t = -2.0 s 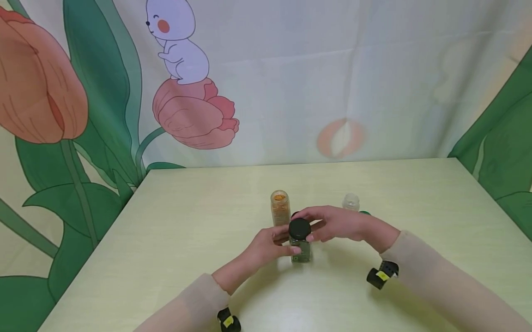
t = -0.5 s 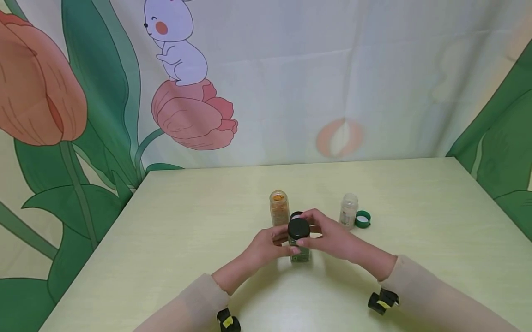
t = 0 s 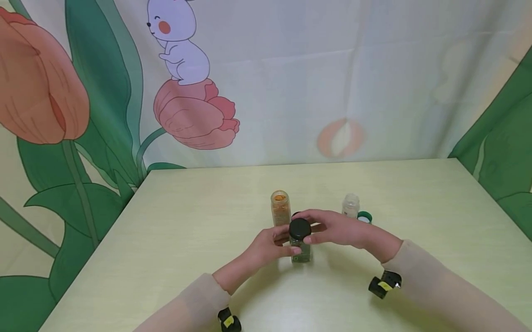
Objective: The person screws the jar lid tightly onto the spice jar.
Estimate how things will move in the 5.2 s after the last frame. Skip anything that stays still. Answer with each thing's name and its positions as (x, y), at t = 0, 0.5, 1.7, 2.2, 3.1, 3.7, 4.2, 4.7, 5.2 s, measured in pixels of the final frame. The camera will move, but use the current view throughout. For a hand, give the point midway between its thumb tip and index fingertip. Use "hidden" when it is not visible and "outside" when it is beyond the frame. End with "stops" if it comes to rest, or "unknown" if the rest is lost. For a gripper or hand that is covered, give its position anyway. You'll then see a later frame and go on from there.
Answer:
glass jar of green herbs: (301, 250) (301, 249) (300, 249) (299, 248) (284, 246) (267, 243) (248, 233) (234, 226) (217, 220)
black jar lid: (300, 228) (300, 228) (299, 227) (298, 228) (282, 227) (265, 223) (244, 215) (230, 209) (211, 204)
left hand: (290, 230) (291, 231) (290, 231) (289, 230) (275, 229) (260, 226) (242, 218) (229, 213) (214, 210)
right hand: (288, 223) (288, 224) (288, 223) (300, 226) (320, 243) (324, 246) (332, 245) (338, 244) (341, 246)

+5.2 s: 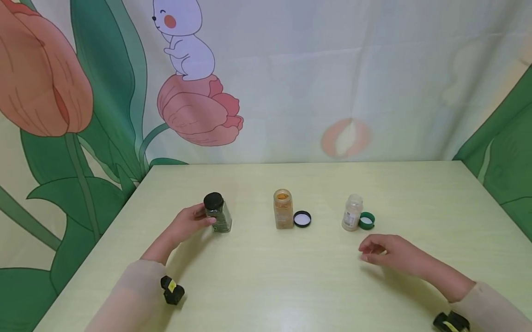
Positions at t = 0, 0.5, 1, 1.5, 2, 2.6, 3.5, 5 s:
glass jar of green herbs: (219, 218) (204, 214) (199, 214) stops
black jar lid: (214, 201) (197, 197) (192, 197) stops
left hand: (215, 207) (201, 204) (197, 203) (195, 202) (189, 193) (213, 203) (297, 222) (335, 200)

